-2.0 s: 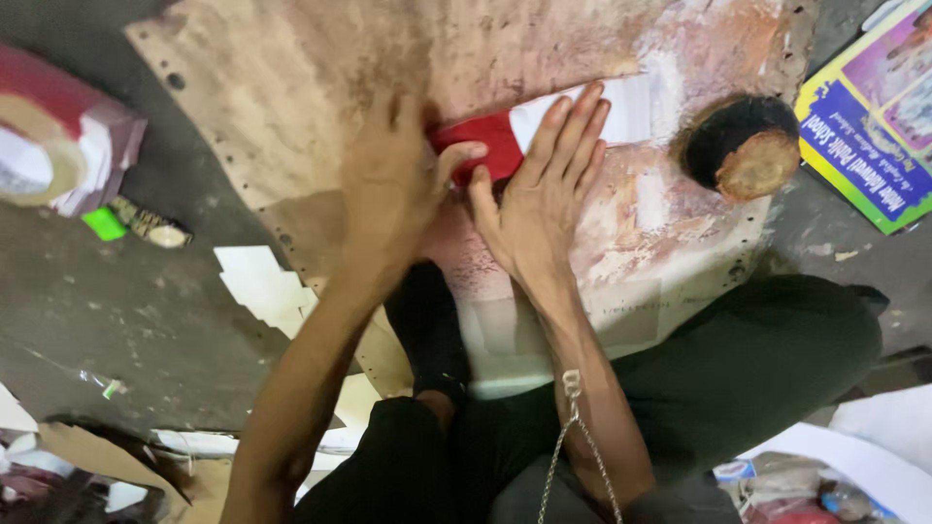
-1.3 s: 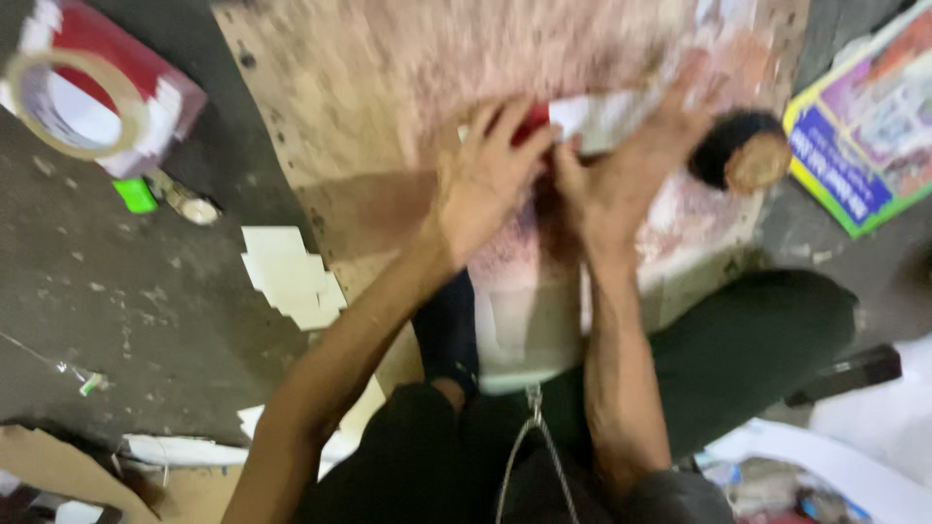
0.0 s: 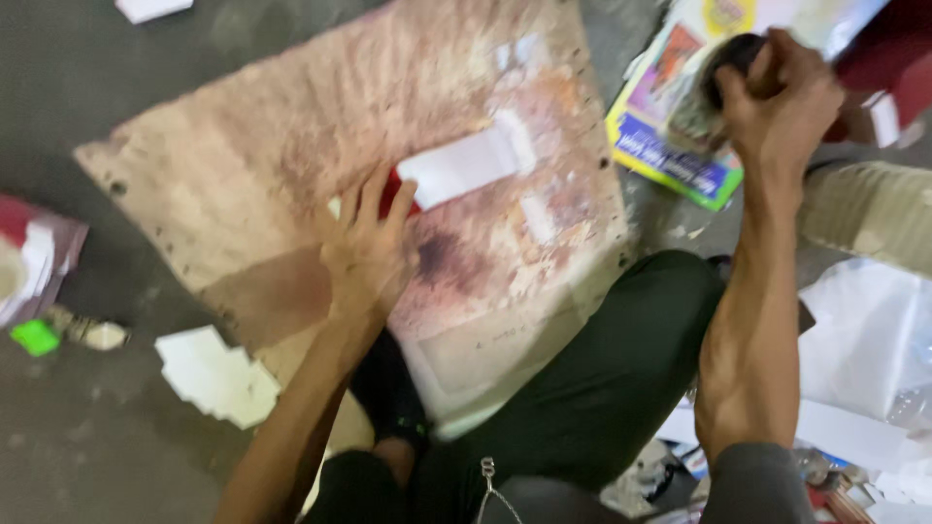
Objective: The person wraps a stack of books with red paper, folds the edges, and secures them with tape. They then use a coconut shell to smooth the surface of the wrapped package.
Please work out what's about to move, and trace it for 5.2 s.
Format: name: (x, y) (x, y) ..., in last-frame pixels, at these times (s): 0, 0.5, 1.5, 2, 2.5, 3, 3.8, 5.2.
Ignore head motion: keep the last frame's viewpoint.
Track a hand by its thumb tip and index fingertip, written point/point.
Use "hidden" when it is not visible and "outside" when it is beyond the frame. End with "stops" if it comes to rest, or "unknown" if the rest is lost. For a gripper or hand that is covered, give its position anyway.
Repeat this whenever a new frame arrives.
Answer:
dark round wooden pounding block with brown top: (737, 73) (570, 184) (514, 153) (468, 187) (455, 199) (565, 153) (492, 221) (520, 164)
stack of red and white card blanks: (425, 175) (447, 183) (438, 178) (427, 183) (427, 186) (437, 181) (431, 178) (435, 196)
left hand: (412, 220)/(409, 182) (437, 216)/(394, 152) (445, 221)/(407, 169) (426, 219)/(373, 155) (438, 217)/(384, 152) (437, 214)/(397, 161) (434, 210)/(384, 147) (440, 215)/(391, 160)
right hand: (744, 91)/(775, 67) (550, 176)/(590, 118) (519, 184)/(538, 145) (456, 208)/(479, 159) (454, 180)/(467, 133) (561, 183)/(562, 149) (460, 206)/(478, 158) (505, 143)/(538, 106)

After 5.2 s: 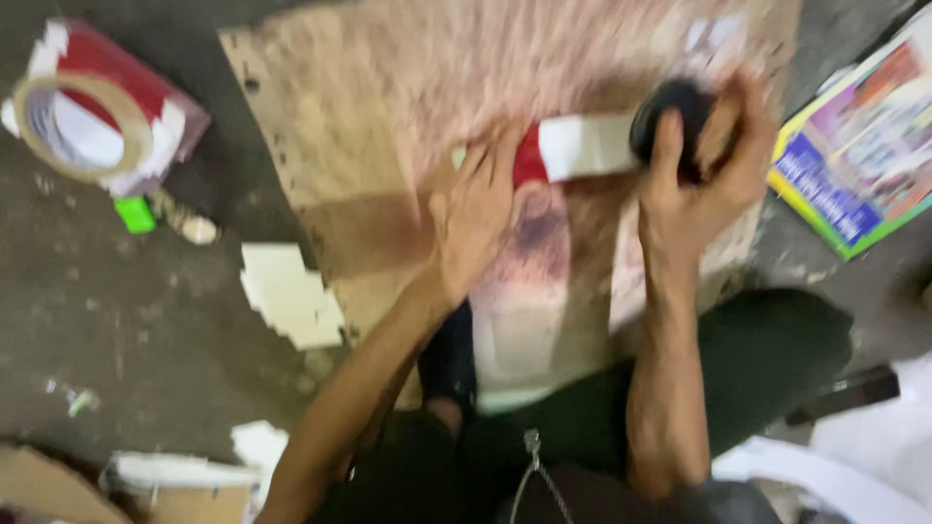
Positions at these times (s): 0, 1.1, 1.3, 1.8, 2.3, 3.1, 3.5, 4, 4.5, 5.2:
dark round wooden pounding block with brown top: (684, 131) (755, 61) stops
stack of red and white card blanks: (550, 150) (576, 157) (572, 150) (582, 128) (563, 155) (508, 217) (479, 264) (487, 249) (489, 251) (485, 241)
stack of red and white card blanks: hidden (449, 97) (369, 81) stops
left hand: (548, 172)/(517, 99) (436, 90)/(437, 53) (492, 109)/(487, 24) (523, 134)/(548, 92) (545, 180)/(544, 141) (470, 224)/(496, 191) (444, 276)/(476, 235) (478, 294)/(477, 247) stops
right hand: (657, 105)/(721, 69) (543, 197)/(657, 101) (558, 191)/(645, 101) (558, 215)/(609, 158) (572, 230)/(589, 208) (505, 255)/(505, 263) (574, 206)/(571, 184) (537, 210)/(547, 193) (514, 240)/(533, 219) (516, 232)/(533, 201)

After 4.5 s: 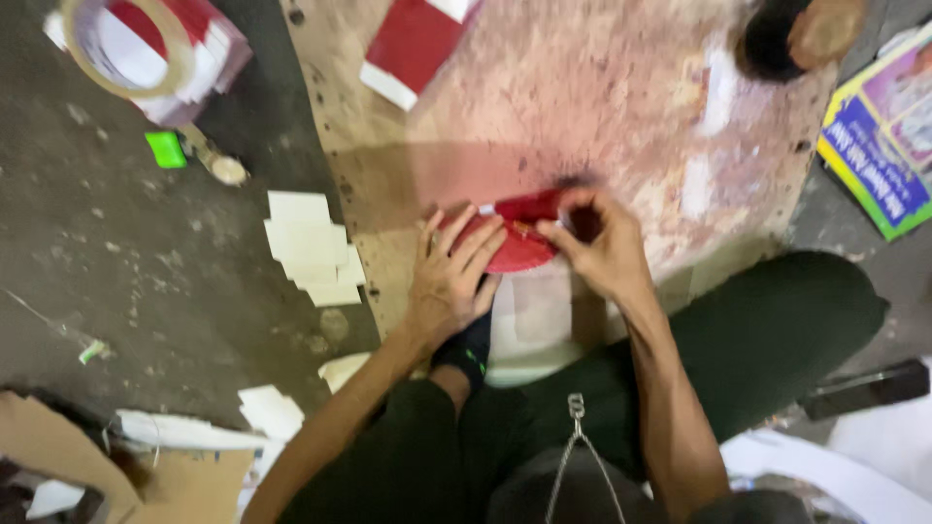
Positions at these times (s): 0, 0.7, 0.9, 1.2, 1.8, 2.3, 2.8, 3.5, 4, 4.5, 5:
right hand: (539, 223)/(558, 204) (541, 215)/(560, 185) (537, 219)/(554, 188) (547, 208)/(557, 188) (534, 215)/(553, 195) (547, 205)/(555, 189) (521, 220)/(537, 196) (518, 228)/(537, 190) (524, 219)/(542, 194) (540, 209)/(548, 195) (541, 213)/(541, 198)

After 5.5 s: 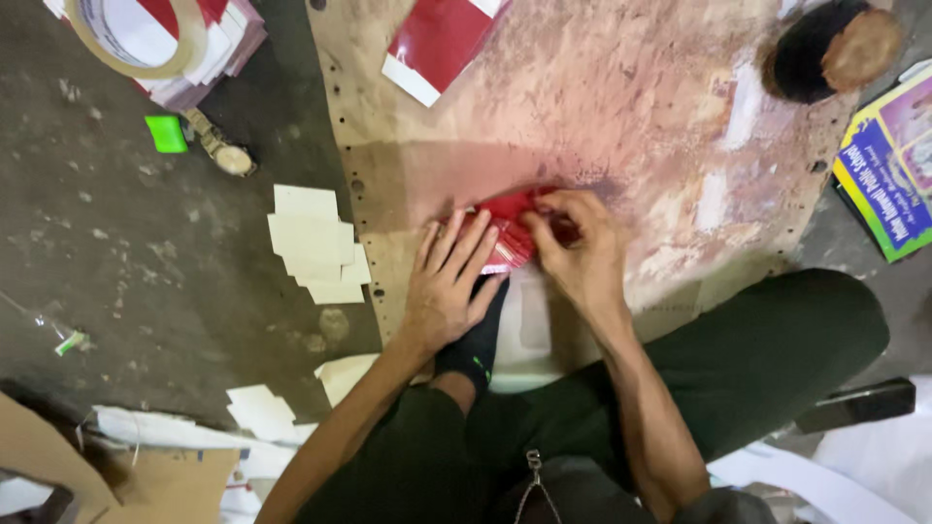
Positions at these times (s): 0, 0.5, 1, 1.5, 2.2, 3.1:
stack of red and white card blanks: (508, 227) (504, 211) (502, 198) (504, 210) (503, 216) (501, 199)
left hand: (501, 267)/(493, 218) (503, 262)/(491, 216) (503, 261)/(494, 213) (499, 264)/(491, 220) (496, 260)/(485, 212) (486, 246)/(472, 195)
right hand: (531, 201)/(544, 184) (515, 216)/(536, 182) (520, 205)/(538, 174) (534, 189)/(544, 174) (538, 191)/(544, 179) (514, 197)/(523, 189)

